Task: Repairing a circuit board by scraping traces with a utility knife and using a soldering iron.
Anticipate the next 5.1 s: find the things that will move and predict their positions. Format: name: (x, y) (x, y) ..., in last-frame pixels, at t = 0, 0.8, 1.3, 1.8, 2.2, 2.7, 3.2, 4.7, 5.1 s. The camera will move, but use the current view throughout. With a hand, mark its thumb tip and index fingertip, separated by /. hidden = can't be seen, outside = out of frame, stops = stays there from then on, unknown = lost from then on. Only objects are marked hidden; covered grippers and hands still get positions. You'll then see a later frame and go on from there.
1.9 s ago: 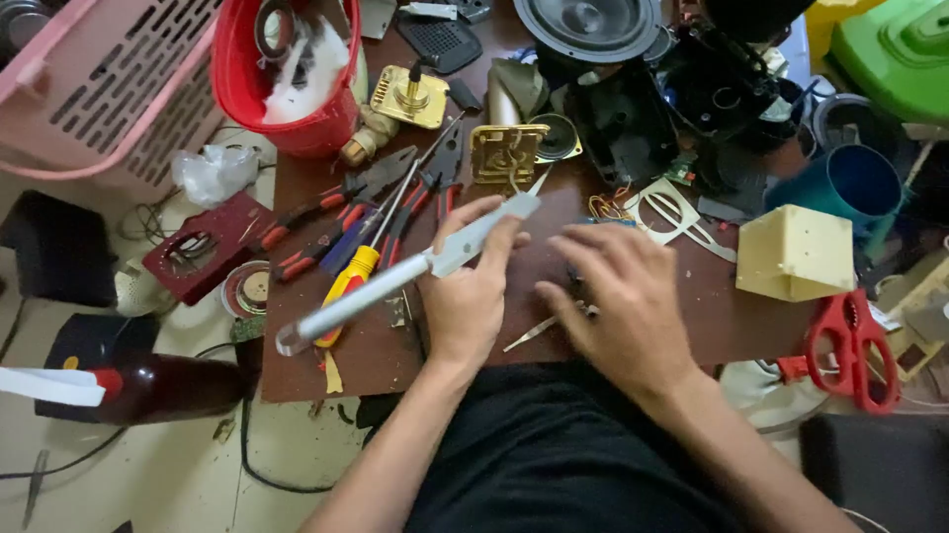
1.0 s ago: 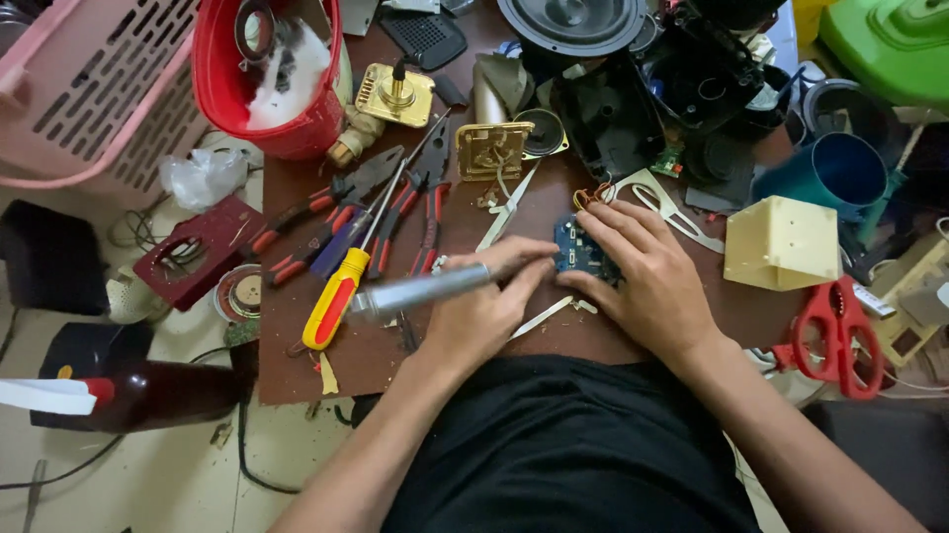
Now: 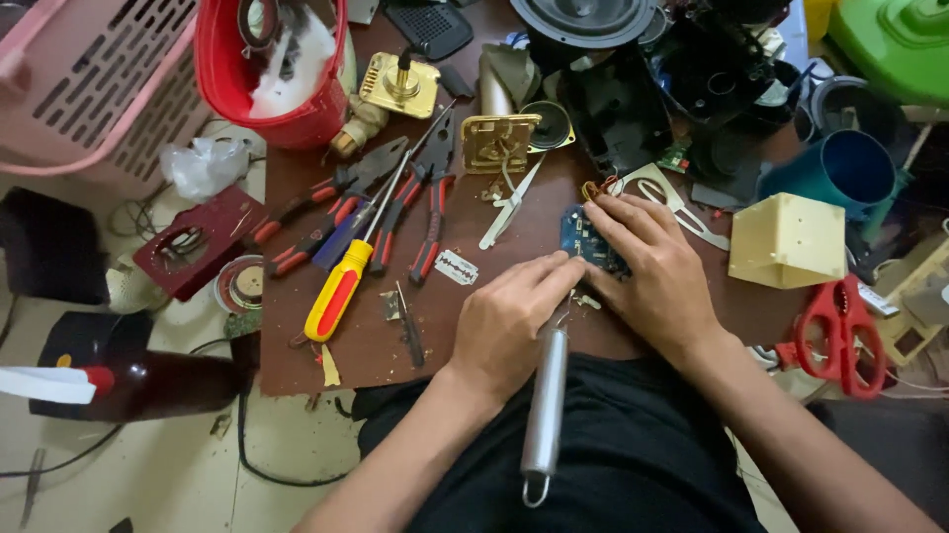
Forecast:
steel knife with looped handle: (553, 352) (553, 369) (553, 353) (558, 349) (557, 344) (570, 361) (572, 371) (557, 367) (562, 362)
left hand: (566, 290)/(587, 263) (569, 295)/(586, 275) (567, 285)/(589, 264) (565, 287)/(588, 266) (561, 282)/(587, 269) (574, 283)/(586, 275) (593, 276)/(589, 265) (569, 285)/(584, 273) (574, 276)/(587, 266)

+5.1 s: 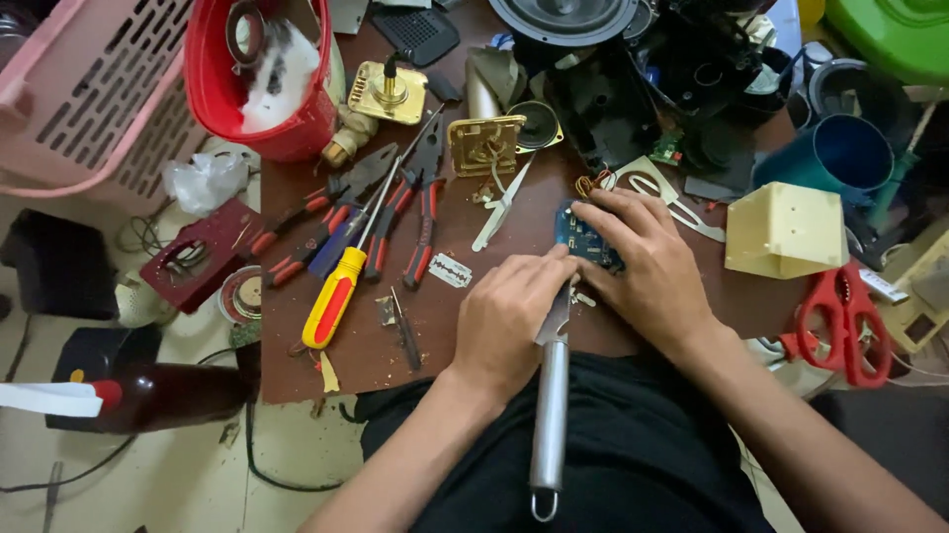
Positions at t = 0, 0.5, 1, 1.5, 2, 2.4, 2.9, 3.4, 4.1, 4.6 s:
steel knife with looped handle: (555, 363) (555, 358) (553, 352) (558, 358) (550, 336) (547, 350) (551, 350) (549, 338) (393, 237) (406, 227)
left hand: (563, 277)/(576, 266) (565, 275)/(575, 264) (557, 276)/(576, 261) (563, 280)/(575, 262) (559, 260)/(574, 247) (559, 266)/(574, 258) (557, 266)/(573, 258) (565, 263)/(576, 252) (499, 209)/(515, 192) (532, 219)/(534, 200)

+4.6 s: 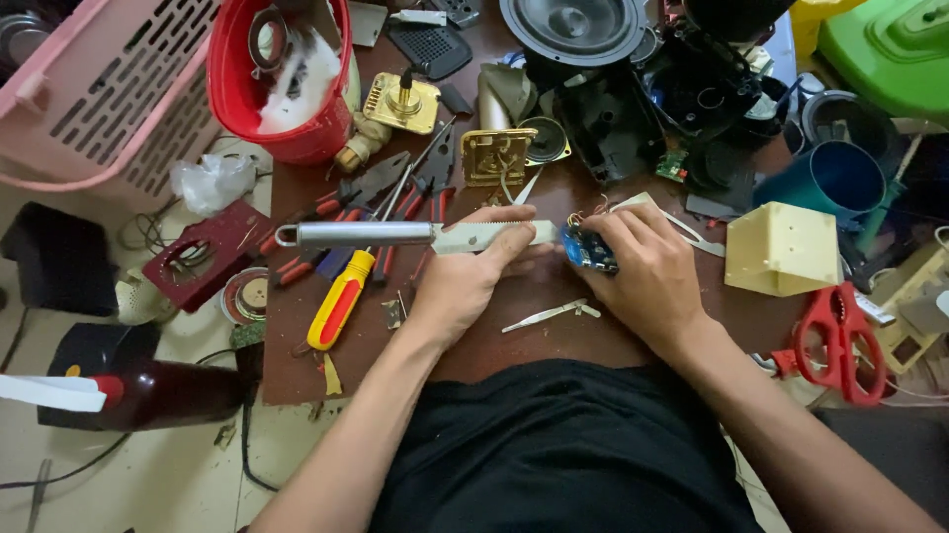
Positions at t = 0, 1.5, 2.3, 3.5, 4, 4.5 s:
steel knife with looped handle: (418, 232) (427, 252) (433, 272) (447, 300) (464, 319) (464, 325)
left hand: (542, 230)/(543, 212) (541, 237)/(551, 224) (550, 243)/(560, 230) (554, 252)/(563, 239) stops
right hand: (574, 264)/(585, 223) (591, 256)/(586, 227) stops

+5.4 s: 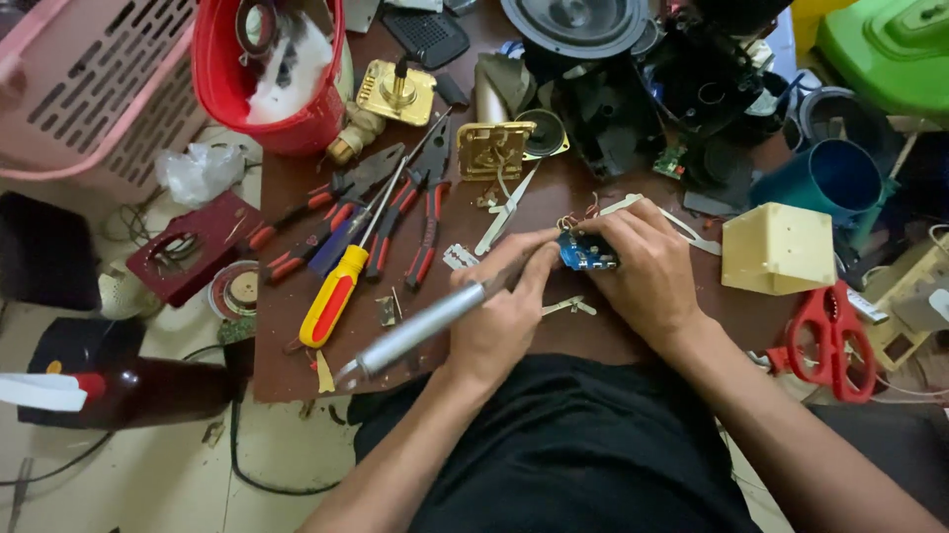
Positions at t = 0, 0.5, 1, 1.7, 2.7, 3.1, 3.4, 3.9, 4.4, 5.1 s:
steel knife with looped handle: (461, 301) (465, 323) (478, 307) (485, 319) (479, 324) (477, 343) (481, 338) (467, 306) (476, 346) (410, 279)
left hand: (551, 243)/(562, 225) (560, 258)/(568, 242) (557, 242)/(567, 233) (563, 255)/(572, 241) (557, 256)/(566, 245) (560, 266)/(572, 251) (558, 263)/(570, 244) (544, 245)/(557, 233) (560, 270)/(570, 258) (520, 239)/(533, 224)

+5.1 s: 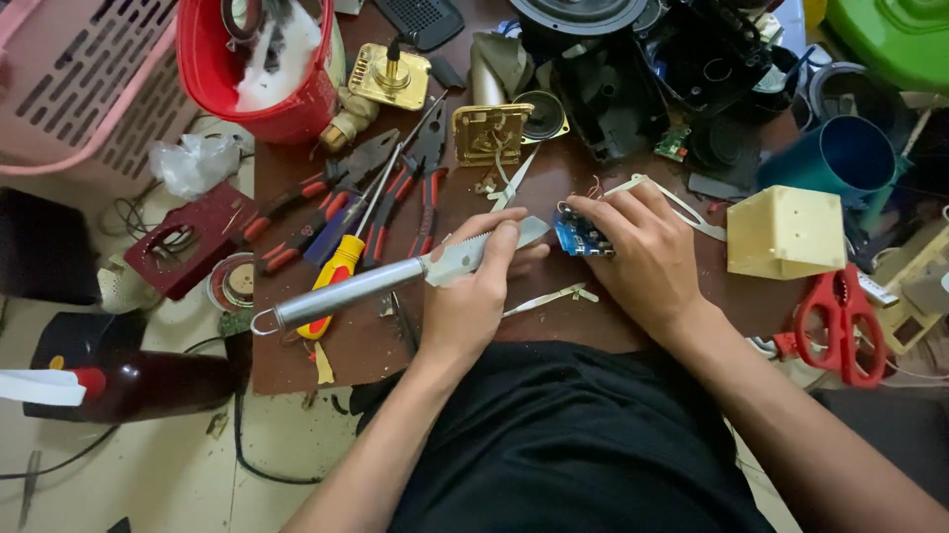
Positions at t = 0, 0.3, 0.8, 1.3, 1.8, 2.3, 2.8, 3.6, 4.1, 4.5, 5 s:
steel knife with looped handle: (406, 271) (416, 264) (426, 269) (430, 283) (434, 287) (431, 297) (440, 307) (457, 313) (454, 314) (453, 320) (469, 334)
left hand: (518, 227)/(532, 211) (538, 228)/(552, 220) (546, 235)/(550, 213) (545, 245)/(559, 225) (544, 245)/(558, 229) (546, 251)/(562, 241) (539, 250)/(553, 239) (544, 248)/(557, 232) (545, 252)/(559, 236) (543, 258)/(557, 241) (551, 263)/(569, 245)
right hand: (583, 235)/(572, 204) (582, 239)/(571, 206) (578, 262)/(570, 192) (580, 250)/(566, 208) (586, 251)/(569, 209) (582, 250)/(569, 209) stops

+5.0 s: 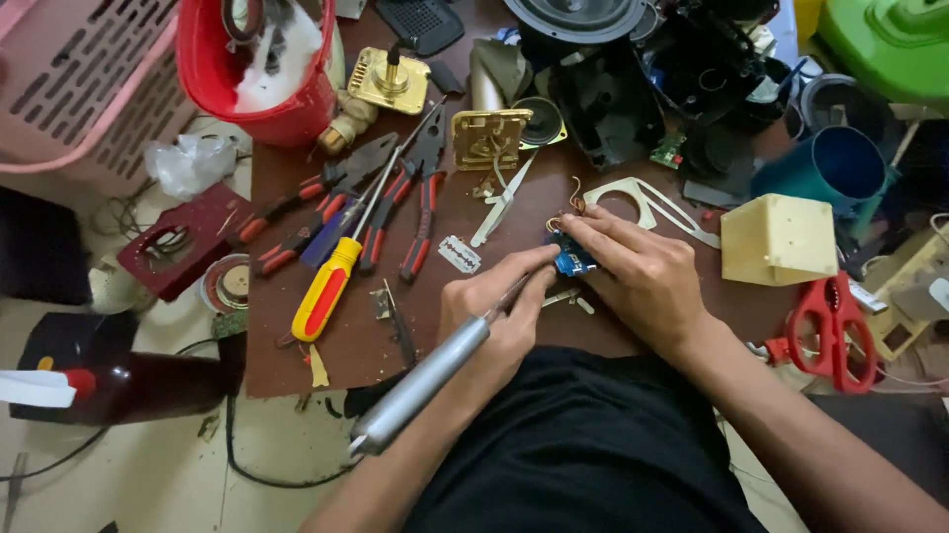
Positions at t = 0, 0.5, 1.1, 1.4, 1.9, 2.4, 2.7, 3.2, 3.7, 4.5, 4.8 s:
steel knife with looped handle: (467, 338) (465, 320) (470, 329) (468, 324) (463, 316) (456, 319) (464, 314) (454, 322) (459, 348) (463, 336) (453, 333)

